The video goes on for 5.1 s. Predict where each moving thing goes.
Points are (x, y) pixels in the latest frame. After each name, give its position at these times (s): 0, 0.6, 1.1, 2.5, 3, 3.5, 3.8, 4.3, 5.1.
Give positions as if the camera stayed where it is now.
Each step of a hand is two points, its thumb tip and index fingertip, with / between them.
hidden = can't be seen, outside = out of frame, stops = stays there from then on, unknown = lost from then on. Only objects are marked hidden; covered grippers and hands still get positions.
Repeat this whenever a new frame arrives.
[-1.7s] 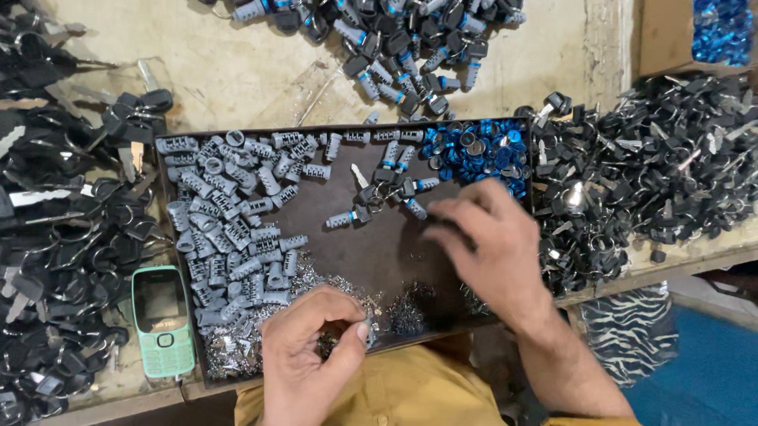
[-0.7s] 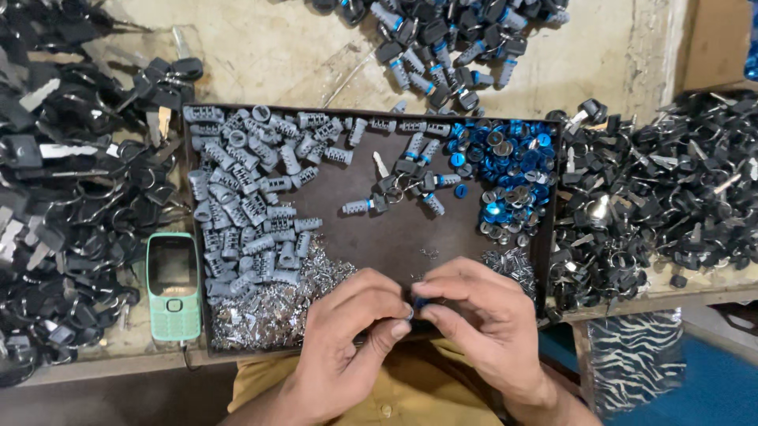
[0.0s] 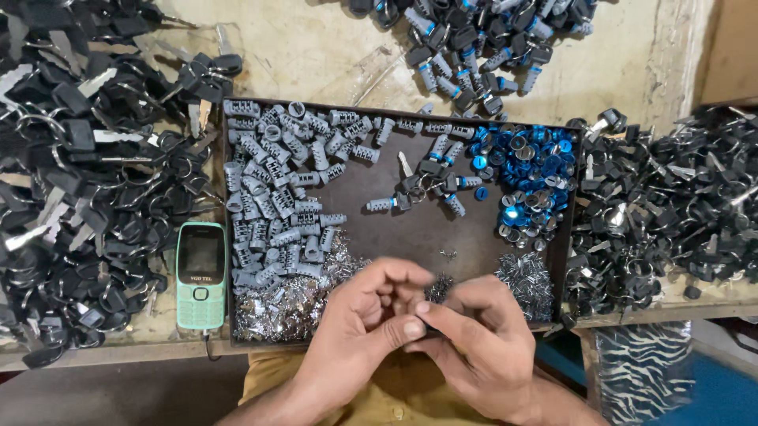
grey lock cylinder: (397, 301) (377, 293) (376, 297) (391, 330) (372, 314) (389, 328) (414, 297) hidden hidden
blue lock cap: (405, 296) (380, 288) (387, 300) (399, 333) (384, 321) (401, 327) hidden hidden hidden
bunch of black keys with lock cylinders: (424, 183) (443, 181) (463, 311) (455, 319) (414, 350) (425, 359) (415, 285) (519, 169) hidden
left hand: (421, 323)/(424, 285) (371, 288)/(378, 278) (385, 301)/(384, 284) (380, 326)/(396, 326) (377, 321)/(381, 309) (392, 333)/(396, 312) (423, 337)/(412, 306) (351, 308)/(348, 290) (361, 294)/(347, 290)
right hand: (405, 335)/(420, 299) (437, 179)/(436, 161) (466, 310)/(455, 286) (389, 349)/(403, 312) (418, 336)/(403, 284) (435, 383)/(377, 261) (511, 281)/(386, 230) (499, 184)/(487, 145) (361, 295)/(357, 279)

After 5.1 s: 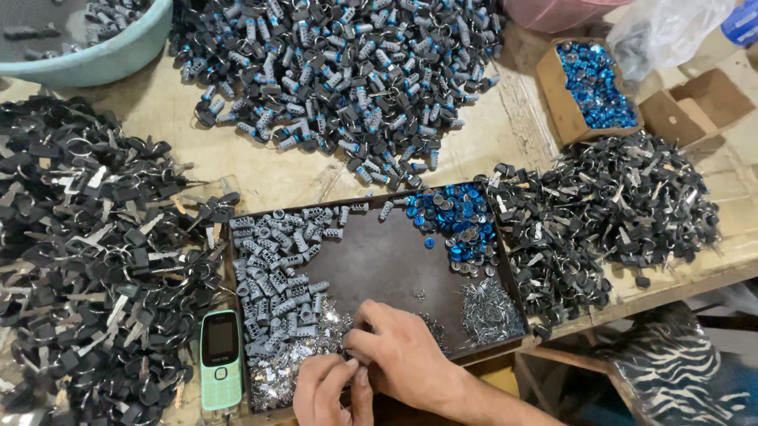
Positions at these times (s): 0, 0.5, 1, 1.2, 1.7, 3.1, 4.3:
tiny metal lock shutter: hidden hidden (350, 358) (359, 365) (385, 391) (396, 378) (433, 363)
left hand: (364, 364)/(349, 360) (356, 360)/(347, 359) (349, 370)/(333, 361) (354, 379)/(340, 369) (382, 404)/(377, 404) (392, 385)/(387, 385) (424, 366)/(418, 372)
right hand: (365, 365)/(356, 348) (370, 353)/(356, 335) (371, 354)/(362, 343) (375, 364)/(372, 354) (395, 400)/(396, 374) (446, 286)/(439, 279) (444, 361)/(442, 355)

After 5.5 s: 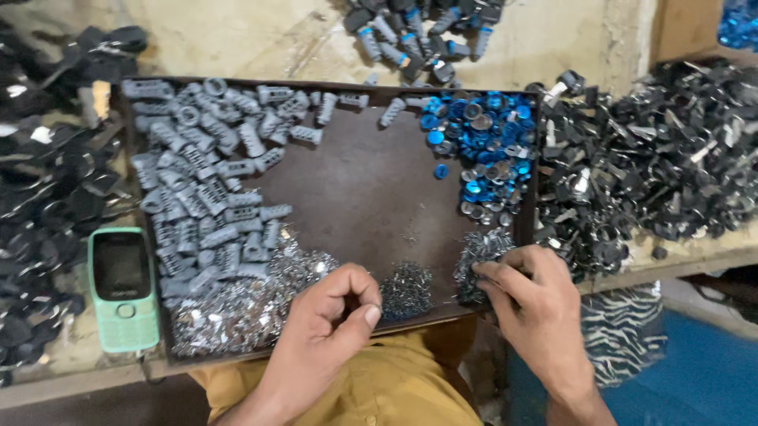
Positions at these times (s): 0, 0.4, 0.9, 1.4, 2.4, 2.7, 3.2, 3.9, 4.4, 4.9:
grey lock cylinder: hidden hidden hidden hidden (285, 160) (393, 269) (398, 305) (393, 316) (376, 304) (382, 301)
blue lock cap: (439, 172) (439, 172) (439, 172) (439, 172) (439, 172) (439, 172) (439, 172) (439, 172) (439, 172) (406, 269)
tiny metal lock shutter: (379, 309) (365, 319) (405, 315) (403, 311) (354, 292) (368, 290) (383, 307) hidden hidden hidden
left hand: (374, 318)/(367, 316) (359, 325)/(357, 323) (395, 309)/(394, 312) (394, 311)/(390, 314) (352, 296)/(343, 301) (365, 297)/(355, 302) (382, 314)/(369, 317) (386, 313)/(362, 313) (373, 310)/(367, 308) (382, 314)/(375, 304)
right hand: (486, 282)/(483, 264) (514, 271)/(514, 265) (407, 317)/(420, 309) (403, 318)/(417, 310) (268, 170)/(250, 148) (388, 282)/(391, 259) (403, 303)/(393, 288) (406, 312)/(397, 296) (383, 311)/(392, 281) (424, 275)/(416, 261)

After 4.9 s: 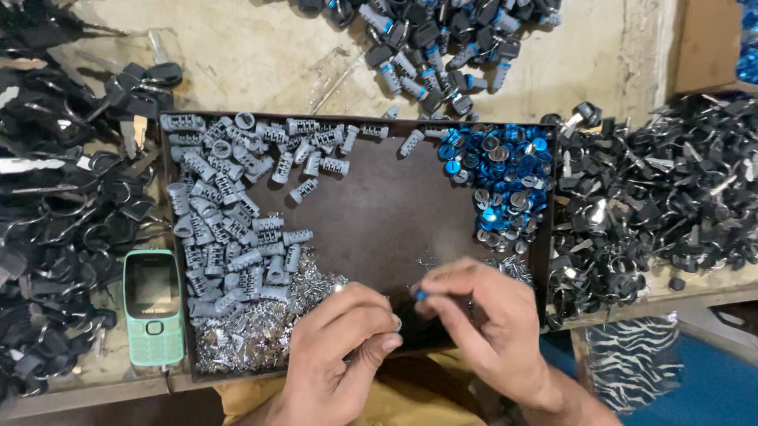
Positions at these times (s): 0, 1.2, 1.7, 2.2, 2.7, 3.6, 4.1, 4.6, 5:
grey lock cylinder: (394, 322) (369, 322) (364, 323) (395, 329) (380, 288) (353, 214) stops
blue lock cap: (419, 293) (373, 319) (368, 321) (405, 331) (392, 289) (367, 214) stops
pair of black keys on a ring: hidden (576, 217) (714, 204) (443, 315) (416, 339) (391, 213) stops
tiny metal lock shutter: hidden hidden hidden hidden hidden hidden (342, 330) (377, 359) (393, 344)
left hand: (395, 336)/(388, 326) (357, 327)/(365, 305) (352, 319)/(361, 309) (400, 327)/(399, 312) (390, 336)/(398, 319) (307, 323)/(298, 314) (339, 342)/(328, 329) (367, 358)/(366, 354) (387, 346)/(385, 344)
right hand: (436, 298)/(429, 284) (561, 208)/(576, 194) (684, 206)/(709, 203) (439, 320)/(449, 310) (419, 335)/(432, 328) (354, 310)/(340, 288) (366, 318)/(353, 306) (384, 364)/(386, 351) (403, 345)/(404, 333)

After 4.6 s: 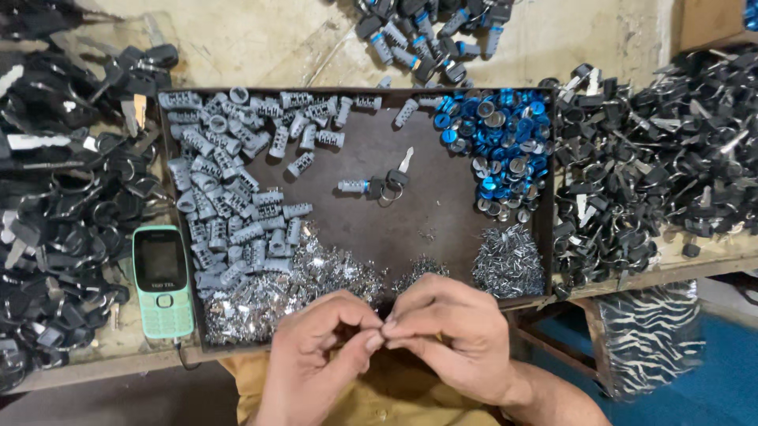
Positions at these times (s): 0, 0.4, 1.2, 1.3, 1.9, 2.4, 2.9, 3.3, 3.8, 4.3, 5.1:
tiny metal lock shutter: (384, 333) (400, 319) (370, 314) (368, 311) (375, 322) (391, 345) (408, 333) (394, 312) (421, 303) (422, 307) (390, 312)
left hand: (375, 333)/(374, 329) (394, 321)/(392, 319) (363, 309)/(367, 309) (358, 309)/(362, 305) (369, 320)/(361, 312) (385, 348)/(387, 336) (402, 339)/(402, 330) (386, 315)/(381, 316) (416, 308)/(412, 310) (416, 310)/(411, 314) (383, 317)/(382, 312)
right hand: (391, 336)/(392, 323) (409, 319)/(410, 306) (382, 313)/(380, 306) (378, 308)/(378, 301) (387, 320)/(383, 316) (407, 346)/(405, 337) (408, 342)/(415, 323) (449, 212)/(442, 202) (430, 307)/(437, 294) (437, 305)/(432, 294) (512, 286)/(507, 269)

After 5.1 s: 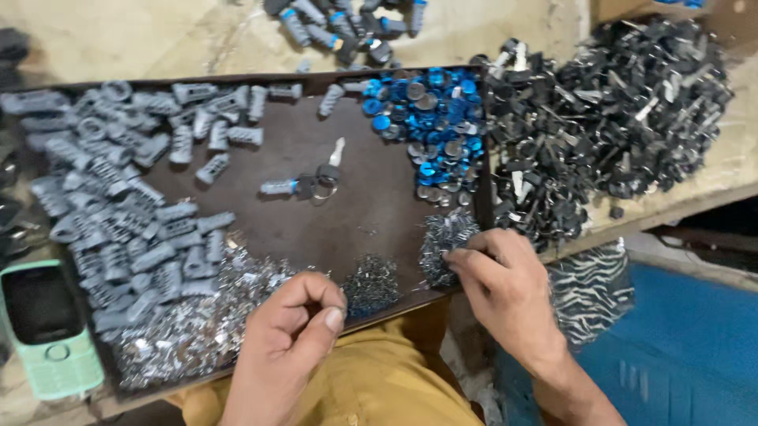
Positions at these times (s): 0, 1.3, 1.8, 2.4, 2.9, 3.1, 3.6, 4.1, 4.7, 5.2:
tiny metal lock shutter: (343, 311) (389, 309) (366, 301) (319, 293) (350, 305) (347, 306) hidden hidden hidden hidden
left hand: (337, 318)/(336, 312) (381, 310)/(379, 312) (363, 307)/(356, 308) (315, 297)/(312, 304) (342, 311)/(335, 315) (344, 311)/(334, 315) (352, 321)/(331, 321) (340, 308)/(344, 301) (348, 303)/(342, 311) (355, 311)/(338, 318)
right hand: (462, 267)/(456, 252) (393, 314)/(406, 307) (388, 266)/(400, 243) (316, 235)/(290, 213) (375, 294)/(362, 281) (365, 303)/(356, 287) (365, 311)/(356, 294) (371, 299)/(367, 279) (373, 302)/(368, 287) (372, 317)/(370, 296)

